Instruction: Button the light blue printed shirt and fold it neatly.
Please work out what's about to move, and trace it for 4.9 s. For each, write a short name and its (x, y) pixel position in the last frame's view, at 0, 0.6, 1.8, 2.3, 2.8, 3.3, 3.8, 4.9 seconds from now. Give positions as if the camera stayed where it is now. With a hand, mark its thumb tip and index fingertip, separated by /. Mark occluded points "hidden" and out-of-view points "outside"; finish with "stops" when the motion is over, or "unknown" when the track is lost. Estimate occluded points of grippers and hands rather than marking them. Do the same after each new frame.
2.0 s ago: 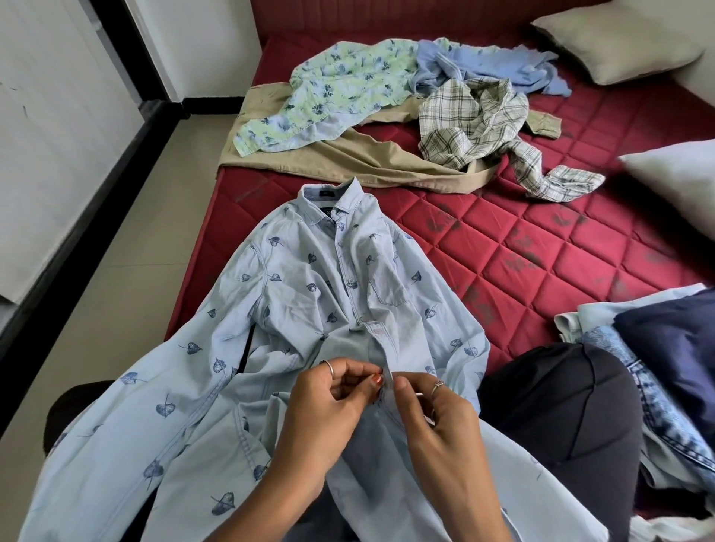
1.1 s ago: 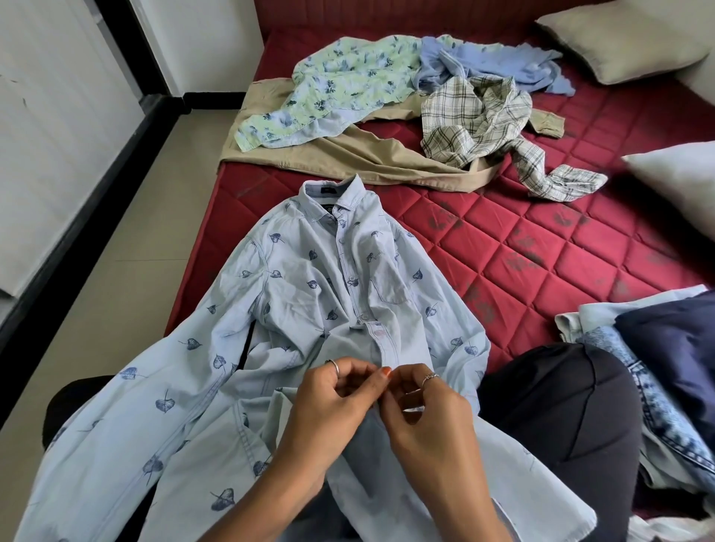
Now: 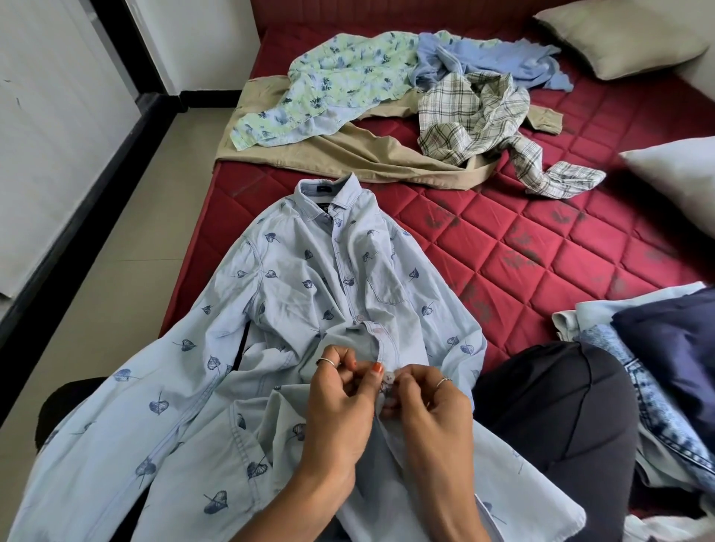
light blue leaf-print shirt: (324, 341) (344, 372) (333, 337) (333, 338) (328, 338) (328, 341) (329, 339) (322, 338)
left hand: (375, 366)/(358, 371) (388, 289)/(379, 287) (380, 366)/(374, 359) (377, 369)/(369, 370) (373, 380)/(375, 370) (384, 376)/(391, 367) (383, 376)/(394, 366) (380, 368)/(369, 367)
right hand: (398, 376)/(389, 385) (409, 399)/(410, 393) (419, 387)/(415, 383) (414, 372)/(408, 380) (395, 377)/(403, 383) (389, 379)/(391, 373) (393, 383)/(389, 388) (384, 390)/(386, 387)

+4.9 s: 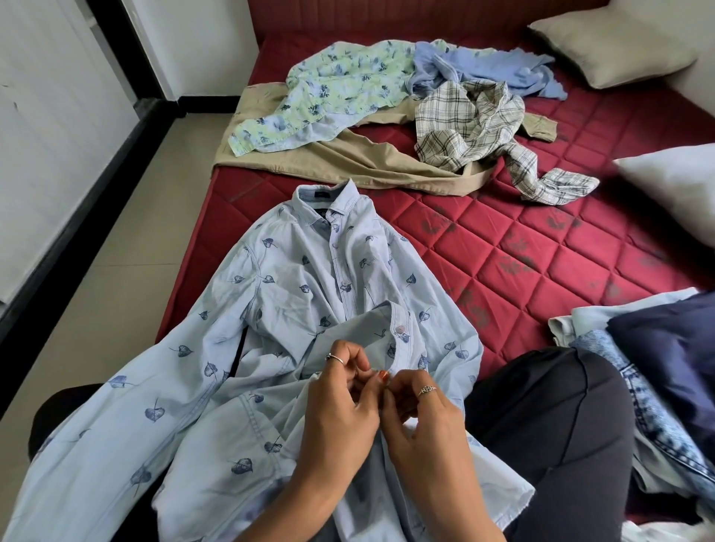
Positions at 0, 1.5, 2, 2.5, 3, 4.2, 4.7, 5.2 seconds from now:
light blue leaf-print shirt: (320, 344) (323, 342) (329, 349) (319, 340) (322, 331) (341, 241) outside outside
left hand: (378, 374)/(366, 373) (373, 366)/(355, 374) (380, 392)/(369, 397) (341, 383)/(347, 384) (239, 246)/(240, 254) (180, 46)/(187, 52) unknown
right hand: (381, 396)/(383, 393) (384, 383)/(387, 389) (381, 395)/(391, 403) (391, 314)/(392, 331) (410, 247)/(414, 254) (503, 109)/(490, 124) unknown

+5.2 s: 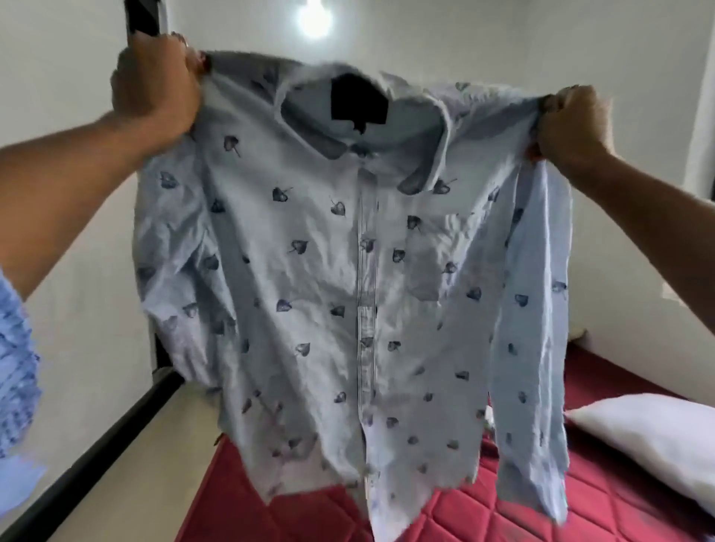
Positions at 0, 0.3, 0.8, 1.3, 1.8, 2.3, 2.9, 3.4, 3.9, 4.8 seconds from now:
light blue leaf-print shirt: (363, 307) (361, 361) (447, 413) (439, 388) (406, 395) (333, 347) (358, 359) (347, 391) (340, 376) (336, 353)
left hand: (190, 62)/(181, 75) (202, 107)/(199, 105) (280, 276)/(262, 292) (311, 344)/(305, 337) (255, 294)/(246, 283) (198, 160)/(180, 154) (176, 134)/(186, 152) (320, 164)/(327, 141) (348, 171)/(343, 172) (172, 121)/(149, 123)
right hand: (551, 128)/(537, 135) (541, 133)/(532, 147) (521, 64)/(523, 73) (505, 72)/(502, 84) (532, 129)/(529, 142) (535, 148)/(529, 163) (544, 116)/(558, 142) (419, 168)/(445, 185) (342, 113)/(366, 129) (499, 167)/(500, 162)

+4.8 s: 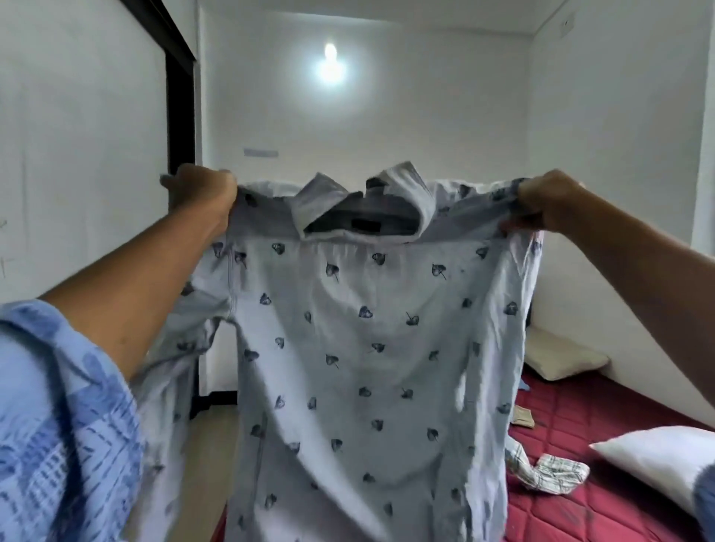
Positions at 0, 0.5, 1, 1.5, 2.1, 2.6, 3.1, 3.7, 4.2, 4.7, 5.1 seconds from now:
light blue leaf-print shirt: (363, 380) (386, 363) (416, 265) (384, 474) outside outside outside outside outside outside outside
left hand: (223, 175)/(202, 176) (227, 133)/(199, 150) outside (273, 366)/(248, 367) (299, 457)/(288, 472) (271, 484)/(265, 473) outside outside outside outside outside
right hand: (509, 207)/(510, 203) (601, 152)/(595, 143) outside (512, 345)/(514, 350) (455, 457)/(471, 461) (451, 481)/(461, 468) (360, 494)/(365, 483) outside outside outside outside

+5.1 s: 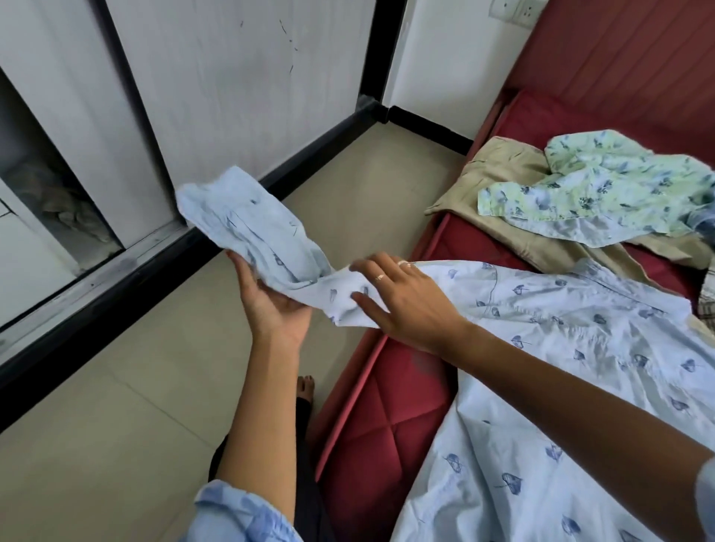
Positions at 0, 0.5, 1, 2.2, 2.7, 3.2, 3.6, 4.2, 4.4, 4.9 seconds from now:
light blue leaf-print shirt: (547, 430) (541, 436) (541, 429) hidden hidden hidden outside outside outside outside
left hand: (236, 248)/(274, 229) (241, 248)/(298, 222) (246, 225)/(238, 237) unknown
right hand: (353, 291)/(354, 270) (306, 257)/(304, 253) (314, 220)/(327, 228) unknown

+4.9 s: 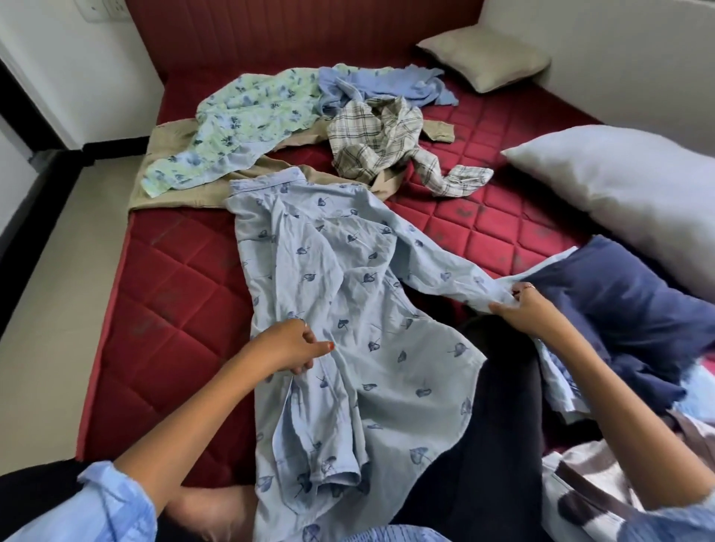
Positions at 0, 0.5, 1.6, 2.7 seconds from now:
light blue leaf-print shirt: (346, 330) (356, 328) (347, 353) (348, 346)
left hand: (332, 343)/(314, 355) (352, 335)/(336, 344) (387, 252)/(405, 274) (370, 154)/(377, 165)
right hand: (490, 307)/(513, 295) (502, 305)/(511, 318) (419, 268)/(400, 240) (425, 356)/(450, 342)

